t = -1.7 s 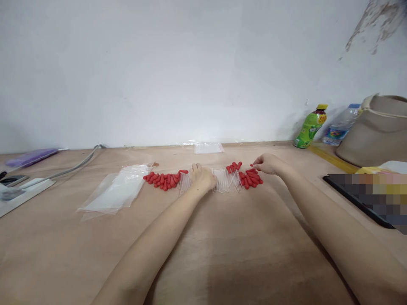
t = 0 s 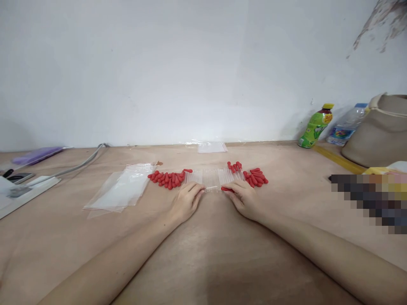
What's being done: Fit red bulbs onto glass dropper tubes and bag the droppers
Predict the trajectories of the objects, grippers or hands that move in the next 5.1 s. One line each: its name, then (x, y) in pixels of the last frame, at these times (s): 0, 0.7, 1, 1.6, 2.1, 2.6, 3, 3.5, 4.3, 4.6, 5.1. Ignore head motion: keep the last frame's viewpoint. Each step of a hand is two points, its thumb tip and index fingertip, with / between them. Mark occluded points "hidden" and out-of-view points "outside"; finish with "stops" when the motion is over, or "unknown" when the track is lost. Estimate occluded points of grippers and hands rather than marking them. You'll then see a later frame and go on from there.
red rubber bulb: (226, 189) (226, 193) (226, 198) (227, 195) (227, 197) (229, 197) (229, 196) (229, 197) (227, 198) (226, 199) (235, 172)
glass dropper tube: (209, 189) (214, 193) (215, 198) (216, 196) (215, 197) (215, 198) (215, 197) (214, 198) (213, 200) (214, 201) (225, 185)
left hand: (203, 192)/(206, 191) (203, 196)/(215, 191) (202, 199)/(215, 194) (206, 201)/(217, 193) (202, 199)/(214, 195) (202, 199)/(214, 196) (205, 200)/(215, 196) (205, 201)/(214, 197) (207, 204)/(213, 200) (208, 205)/(215, 200) (209, 200)/(212, 187)
right hand: (228, 193)/(221, 191) (227, 195)/(221, 195) (228, 199)/(221, 199) (226, 197)/(224, 199) (226, 200)/(221, 199) (226, 200)/(222, 199) (224, 201)/(221, 198) (225, 200)/(222, 198) (227, 202)/(222, 198) (226, 203)/(220, 199) (237, 172)/(232, 162)

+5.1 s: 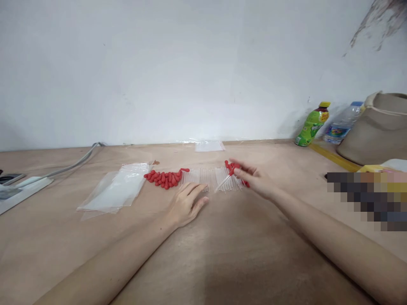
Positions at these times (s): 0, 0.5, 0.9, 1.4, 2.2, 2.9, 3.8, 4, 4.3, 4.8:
red rubber bulb: (232, 171) (235, 157) hidden hidden hidden hidden hidden hidden hidden hidden
red rubber bulb: hidden hidden (255, 168) (254, 167) (224, 186) (224, 191) (225, 190) (225, 195) (224, 197) (226, 191)
glass dropper tube: hidden hidden hidden hidden (208, 188) (211, 191) (211, 191) (210, 195) (210, 197) (211, 194)
left hand: (206, 199)/(209, 186) (205, 199)/(208, 191) (212, 183)/(209, 181) (216, 178)/(209, 178) (192, 193)/(204, 186) (197, 194)/(207, 189) (201, 195)/(206, 191) (204, 198)/(205, 196) (204, 200)/(206, 198) (207, 199)/(209, 196)
right hand: (235, 170)/(229, 161) (232, 160)/(231, 156) (255, 164)/(253, 165) (253, 168)/(254, 167) (225, 190)/(220, 186) (224, 193)/(218, 190) (224, 193)/(219, 194) (223, 196)/(219, 196) (221, 199)/(217, 199) (221, 196)/(217, 192)

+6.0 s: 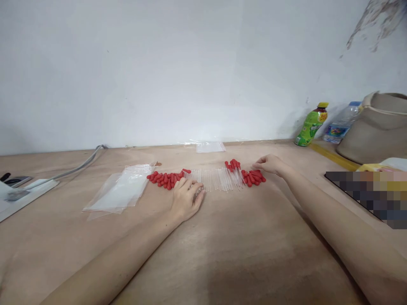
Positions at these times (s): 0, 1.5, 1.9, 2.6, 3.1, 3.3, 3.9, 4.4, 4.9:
red rubber bulb: (257, 168) (229, 188) (226, 192) (226, 195) (226, 198) (226, 195) (226, 199) (224, 199) (243, 154)
glass dropper tube: hidden (208, 187) (212, 192) (213, 196) (215, 198) (213, 196) (213, 199) (212, 200) (242, 173)
left hand: (203, 191)/(203, 187) (198, 190)/(203, 186) (198, 195)/(208, 190) (200, 199)/(212, 192) (203, 201)/(214, 194) (203, 199)/(211, 194) (206, 202)/(211, 199) (207, 203)/(212, 199) (206, 199)/(212, 189)
right hand: (253, 166)/(256, 168) (229, 191)/(225, 190) (227, 194)/(220, 192) (226, 197)/(221, 197) (223, 201)/(220, 199) (223, 199)/(221, 196) (222, 201)/(221, 200) (222, 201)/(217, 199) (240, 148)/(236, 146)

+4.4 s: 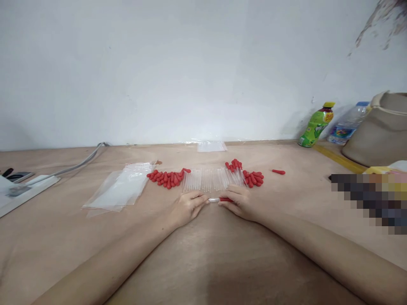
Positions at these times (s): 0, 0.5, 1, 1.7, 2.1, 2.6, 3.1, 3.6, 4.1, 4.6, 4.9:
red rubber bulb: (225, 199) (245, 154) (247, 157) hidden hidden hidden hidden hidden hidden hidden hidden
glass dropper tube: (212, 200) (243, 173) hidden hidden hidden hidden hidden hidden hidden hidden hidden
red rubber bulb: (279, 172) hidden hidden (269, 157) (230, 186) (230, 193) (230, 196) stops
glass dropper tube: hidden hidden hidden hidden hidden (213, 189) (215, 195) (216, 197) stops
left hand: (207, 203)/(212, 199) (207, 199)/(213, 189) (207, 199)/(212, 194) (213, 177)/(211, 176) (215, 177)/(209, 177) (207, 190)/(208, 191) (205, 198)/(212, 193) (206, 201)/(215, 196) (206, 201)/(215, 196) (211, 201)/(214, 200) (213, 202)/(217, 200)
right hand: (222, 202)/(218, 199) (242, 148)/(238, 146) (242, 156)/(246, 156) (265, 162)/(264, 163) (229, 188)/(226, 189) (227, 195)/(224, 191) (227, 198)/(222, 195) (228, 198)/(222, 196) (226, 201)/(222, 198) stops

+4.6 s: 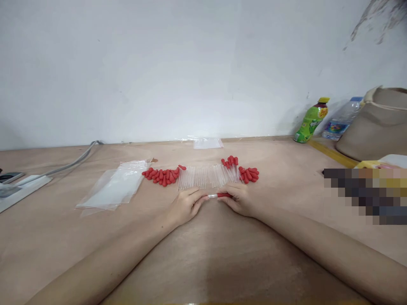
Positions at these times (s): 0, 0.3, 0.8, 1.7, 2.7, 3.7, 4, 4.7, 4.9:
red rubber bulb: (223, 195) (221, 195) (248, 148) hidden hidden hidden hidden hidden hidden
glass dropper tube: (211, 196) (210, 197) (241, 169) hidden hidden hidden hidden hidden hidden
red rubber bulb: hidden hidden hidden (254, 171) (227, 177) (221, 189) stops
glass dropper tube: hidden hidden hidden hidden (214, 169) (208, 190) stops
left hand: (206, 198)/(209, 197) (207, 199)/(212, 197) (206, 196)/(209, 183) (205, 185)/(203, 184) (214, 171)/(210, 173) (200, 194)/(207, 188) (199, 197)/(208, 191) (203, 194)/(207, 188) (203, 195)/(207, 191)
right hand: (221, 198)/(217, 196) (219, 198)/(214, 196) (244, 147)/(245, 148) (252, 172)/(257, 172) (228, 179)/(228, 179) (222, 192)/(216, 190) (221, 193)/(215, 192) stops

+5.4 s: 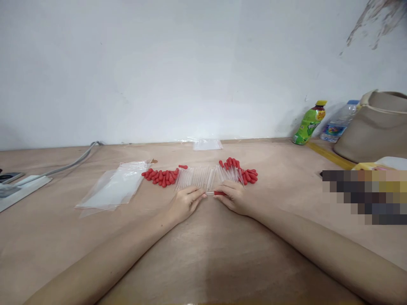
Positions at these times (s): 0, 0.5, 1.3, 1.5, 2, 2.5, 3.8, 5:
red rubber bulb: (219, 193) (212, 163) (214, 166) stops
glass dropper tube: (208, 194) (207, 173) (218, 178) stops
red rubber bulb: hidden hidden (253, 171) (253, 172) (249, 173) (246, 161) (218, 194) (220, 193)
glass dropper tube: hidden hidden hidden hidden (206, 171) (203, 188) (207, 195) (207, 195)
left hand: (203, 196)/(208, 193) (208, 170)/(209, 170) (213, 177)/(211, 178) (215, 178)/(212, 180) (206, 174)/(204, 178) (198, 192)/(200, 192) (200, 197)/(208, 196) (203, 199)/(206, 196)
right hand: (217, 196)/(213, 195) (247, 164)/(246, 162) (252, 171)/(253, 171) (252, 173)/(253, 174) (247, 175)/(250, 179) (246, 163)/(245, 162) (219, 196)/(213, 195) (217, 196)/(216, 196)

